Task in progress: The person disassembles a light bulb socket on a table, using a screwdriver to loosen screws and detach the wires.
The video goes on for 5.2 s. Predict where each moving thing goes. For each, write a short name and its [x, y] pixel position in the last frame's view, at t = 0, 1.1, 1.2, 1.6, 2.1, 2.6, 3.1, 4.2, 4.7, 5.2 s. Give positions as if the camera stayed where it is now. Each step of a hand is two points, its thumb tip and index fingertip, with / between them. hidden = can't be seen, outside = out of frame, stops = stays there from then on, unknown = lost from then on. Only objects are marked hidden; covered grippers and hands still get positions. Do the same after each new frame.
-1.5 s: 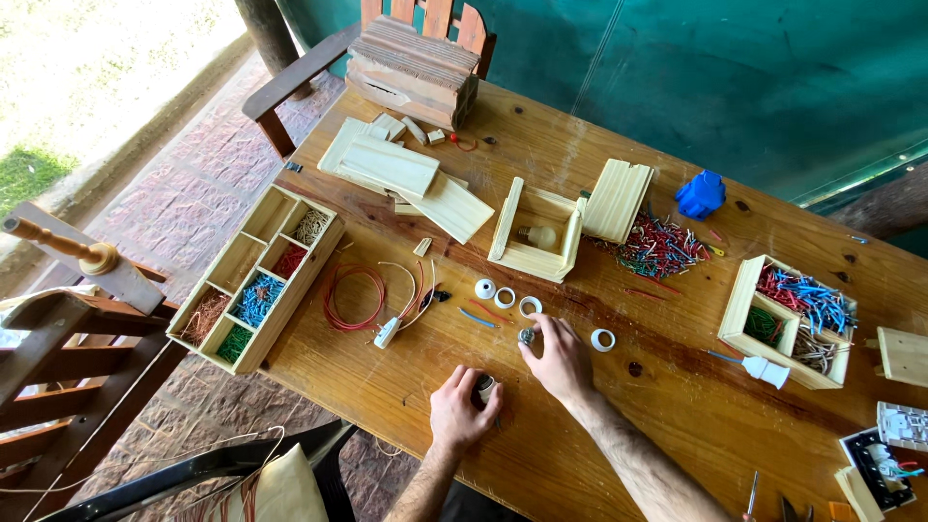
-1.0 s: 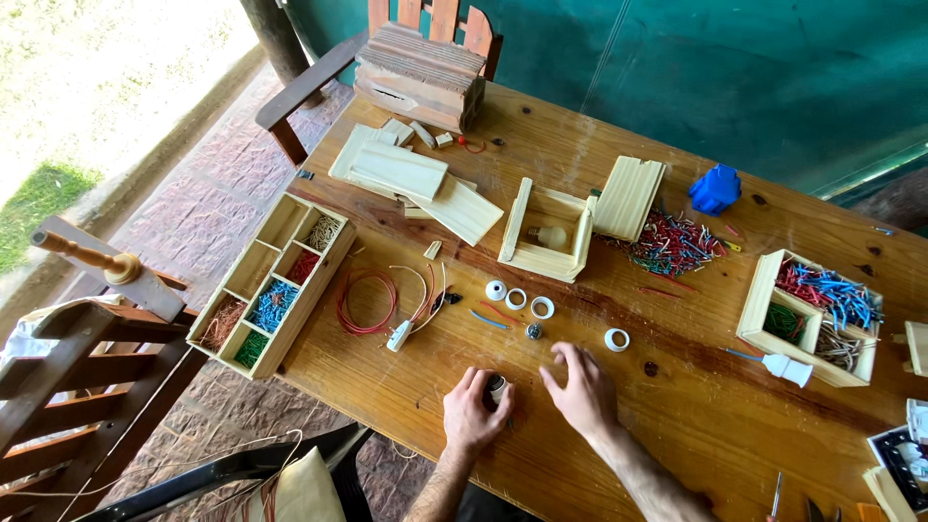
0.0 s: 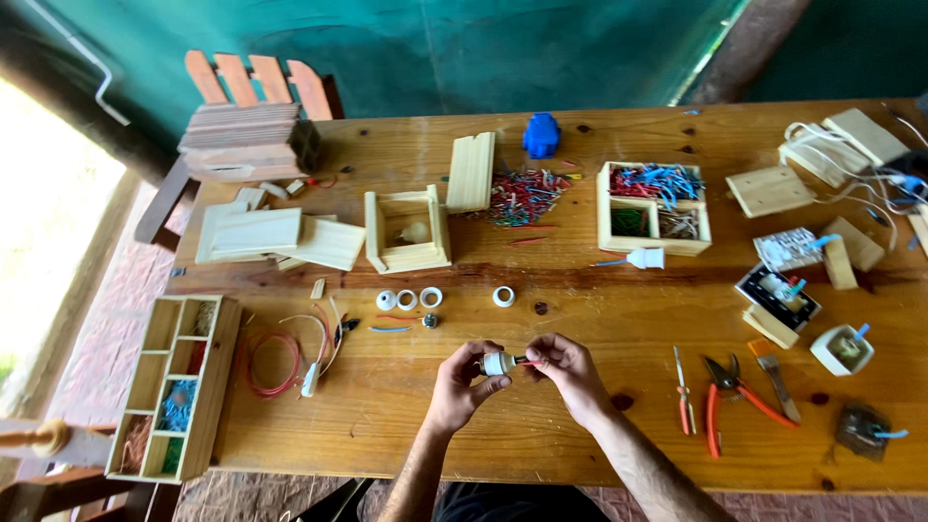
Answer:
bulb socket core with blue wire: [493, 364] [537, 380] [538, 379] [524, 372] [512, 367] [497, 355] [519, 379] [528, 380] [528, 376] [540, 370]
white socket sleeve ring: [490, 364] [532, 382] [535, 382] [520, 375] [511, 369] [501, 356] [524, 378] [533, 379] [533, 375] [543, 369]
white domed socket cap: [505, 362] [544, 375] [545, 375] [530, 369] [514, 361] [491, 353] [513, 381] [521, 382] [521, 379] [534, 371]
short red wire: [531, 362] [563, 367] [564, 362] [544, 351] [521, 339] [472, 344] hidden hidden hidden hidden
left hand: [509, 382]/[498, 354] [549, 392]/[545, 378] [554, 396]/[550, 373] [544, 389]/[536, 362] [527, 375]/[518, 360] [497, 365]/[491, 346] [509, 375]/[504, 378] [529, 394]/[511, 389] [532, 396]/[509, 385] [548, 391]/[526, 378]
right hand: [527, 356]/[526, 353] [556, 376]/[556, 367] [557, 374]/[560, 355] [540, 357]/[550, 333] [528, 352]/[535, 329] [513, 357]/[494, 373] [514, 384]/[531, 402] [536, 399]/[534, 374] [528, 403]/[522, 371] [535, 387]/[538, 364]

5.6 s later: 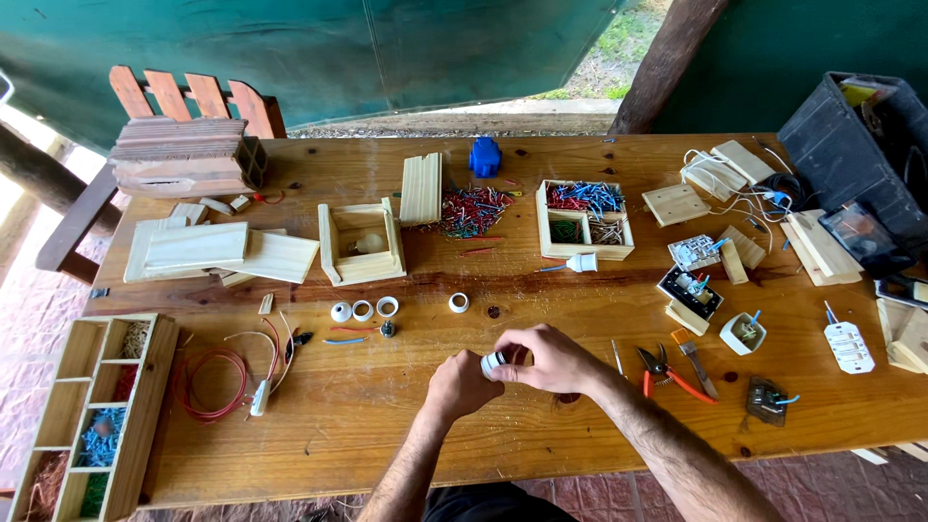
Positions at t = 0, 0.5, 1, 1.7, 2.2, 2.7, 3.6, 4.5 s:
bulb socket core with blue wire: [494, 365] [493, 375] [487, 370] [487, 382] [482, 380] [469, 367] [432, 378] [428, 381]
white socket sleeve ring: [497, 362] [496, 374] [489, 367] [490, 381] [485, 378] [490, 349] hidden hidden
white domed socket cap: [487, 368] [486, 378] [479, 373] [481, 387] [475, 383] [463, 376] [430, 388] [425, 391]
left hand: [502, 386]/[484, 381] [502, 396]/[479, 387] [496, 393]/[472, 383] [496, 414]/[492, 405] [494, 404]/[467, 397] [486, 392]/[467, 388] [443, 383]/[438, 383] [438, 383]/[434, 391]
right hand: [488, 381]/[491, 353] [492, 392]/[482, 362] [487, 386]/[482, 358] [495, 384]/[473, 386] [482, 392]/[467, 372] [495, 362]/[484, 345] [464, 321]/[468, 293] [455, 319]/[462, 288]

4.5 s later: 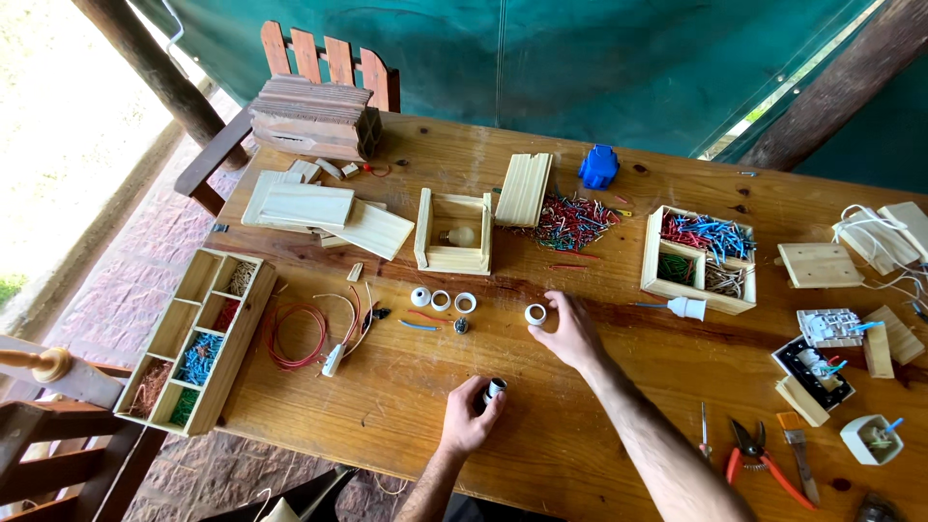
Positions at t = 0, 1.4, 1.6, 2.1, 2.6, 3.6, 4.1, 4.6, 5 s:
bulb socket core with blue wire: [493, 389] [501, 400] [501, 400] [501, 400] [501, 399] [490, 386] [500, 378] [537, 391] [535, 392]
white socket sleeve ring: hidden [565, 346] [563, 343] [564, 333] [558, 321] stops
white domed socket cap: [489, 397] [497, 410] [497, 409] [496, 407] [495, 406] [483, 395] [513, 389] [560, 396] [560, 398]
left hand: [503, 393]/[497, 400] [510, 402]/[500, 411] [510, 402]/[500, 411] [510, 404]/[500, 411] [510, 403]/[501, 409] [499, 394]/[497, 390] [498, 389]/[504, 374] [539, 401]/[537, 385] [539, 405]/[541, 386]
right hand: [532, 330]/[546, 300] [557, 354]/[566, 338] [558, 352]/[568, 337] [560, 344]/[568, 329] [544, 335]/[559, 304] [516, 380]/[517, 371] [515, 401]/[518, 388] [535, 409]/[542, 379] [539, 412]/[549, 384]

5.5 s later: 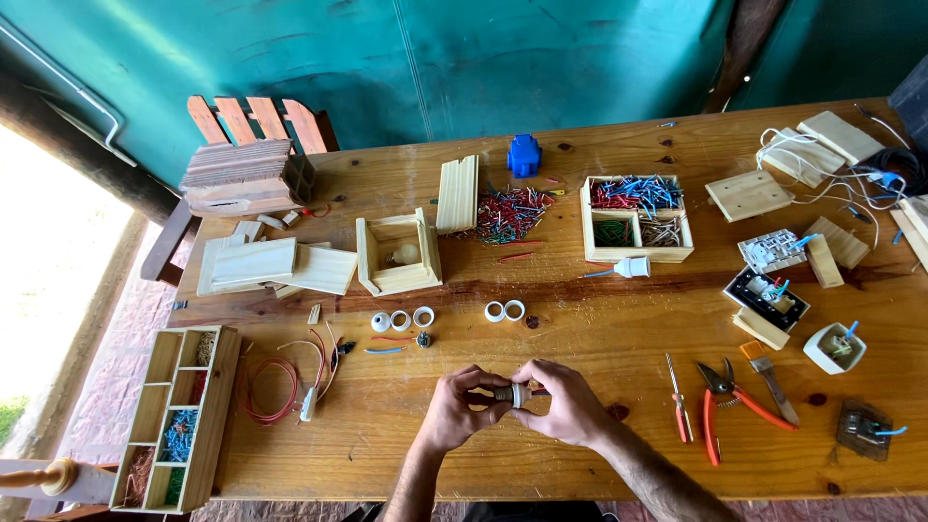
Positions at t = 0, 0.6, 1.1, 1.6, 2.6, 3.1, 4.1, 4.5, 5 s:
bulb socket core with blue wire: [503, 393] [491, 397] [466, 374] [476, 374] [502, 370] [508, 373] [490, 381] [496, 379] [504, 380]
white domed socket cap: [519, 394] [517, 402] [541, 372] [533, 356] stops
red-handled screwdriver: [679, 402] [679, 402] [679, 402] [679, 402] [679, 402] [627, 381] [569, 407] [573, 406] [582, 400]
short red wire: hidden [539, 403] [501, 378] [502, 362] [509, 367] [513, 370] [493, 371] [500, 369] [511, 372]
left hand: [508, 405]/[508, 384] [492, 406]/[494, 387] [473, 385]/[473, 364] [479, 385]/[475, 365] [506, 377]/[511, 368] [517, 380]/[517, 369] [498, 388]/[493, 382] [504, 388]/[498, 380] [512, 385]/[507, 377]
right hand: [511, 413]/[516, 385] [511, 425]/[512, 393] [534, 392]/[534, 363] [535, 375]/[534, 341] [631, 381]/[641, 370] [632, 398]/[628, 384] [564, 409]/[566, 433] [567, 410]/[582, 434] [575, 406]/[591, 430]

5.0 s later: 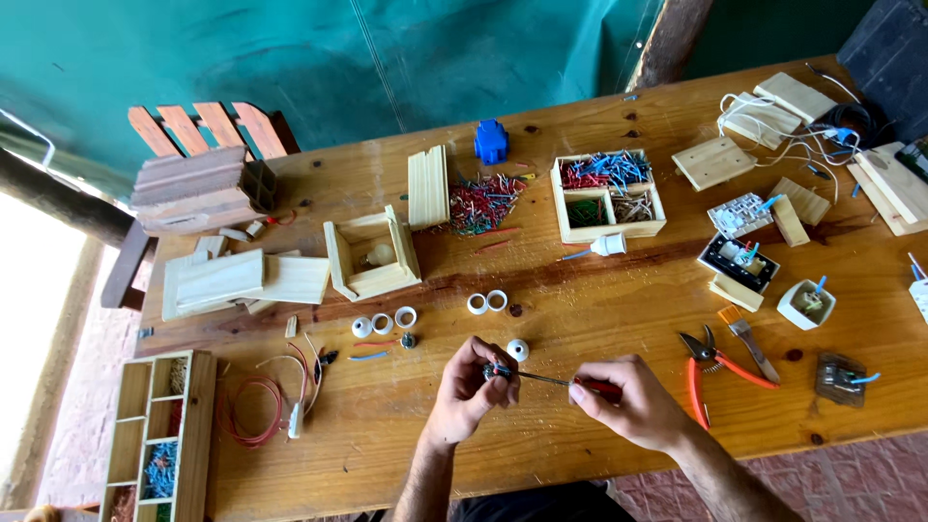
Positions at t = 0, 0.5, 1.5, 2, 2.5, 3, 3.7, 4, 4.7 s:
bulb socket core with blue wire: [494, 373] [490, 369] [478, 388] [479, 389] [483, 390] [471, 372] [485, 368] [482, 373] [472, 358]
red-handled screwdriver: [574, 384] [552, 398] [529, 455] [522, 456] [528, 443] [514, 424] [503, 416] [506, 418] [498, 421]
short red wire: [500, 364] [491, 357] [478, 375] [480, 376] [485, 375] [466, 334] [482, 351] [493, 348] [487, 355]
left hand: [502, 377]/[496, 369] [498, 375]/[490, 370] [486, 394]/[482, 387] [485, 396]/[482, 386] [492, 396]/[489, 389] [475, 357]/[470, 357] [501, 378]/[486, 341] [514, 388]/[496, 352] [477, 365]/[476, 345]
right hand: [567, 390]/[585, 412] [561, 393]/[580, 406] [552, 386]/[562, 414] [542, 403]/[556, 397] [543, 404]/[559, 397] [544, 383]/[552, 396] [541, 376]/[543, 392] [536, 388]/[536, 399] [537, 381]/[551, 391]

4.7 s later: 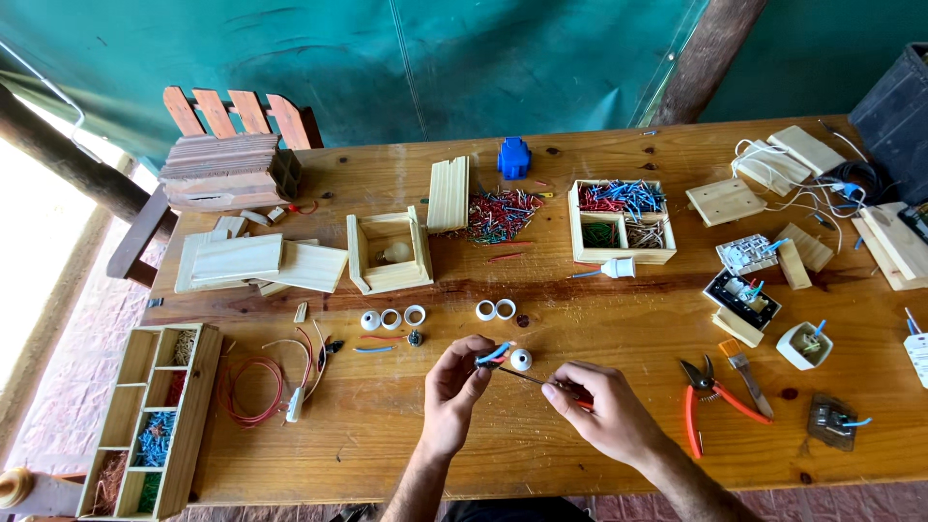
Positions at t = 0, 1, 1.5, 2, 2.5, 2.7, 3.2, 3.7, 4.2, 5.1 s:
bulb socket core with blue wire: [483, 361] [490, 381] [484, 389] [474, 389] [467, 390] [452, 380] [466, 379] [482, 386] [445, 407] [436, 415]
red-handled screwdriver: [551, 384] [558, 393] [557, 402] [545, 401] [542, 405] [573, 375] [576, 373] stops
short red wire: [497, 360] [510, 376] [498, 392] [488, 393] [482, 394] [471, 378] [483, 372] [515, 368] [489, 333] [467, 334]
left hand: [487, 369]/[488, 349] [502, 393]/[504, 379] [498, 397]/[498, 386] [486, 397]/[488, 388] [481, 398]/[482, 388] [466, 390]/[469, 379] [477, 383]/[477, 373] [497, 387]/[494, 382] [453, 403]/[452, 403] [447, 407]/[447, 407]
right hand: [544, 390]/[556, 402] [550, 392]/[560, 411] [545, 392]/[559, 423] [531, 405]/[556, 417] [523, 412]/[544, 409] [545, 381]/[558, 381] [541, 369]/[554, 345] [527, 364]/[526, 364] [496, 338]/[492, 329] [511, 373]/[514, 348]

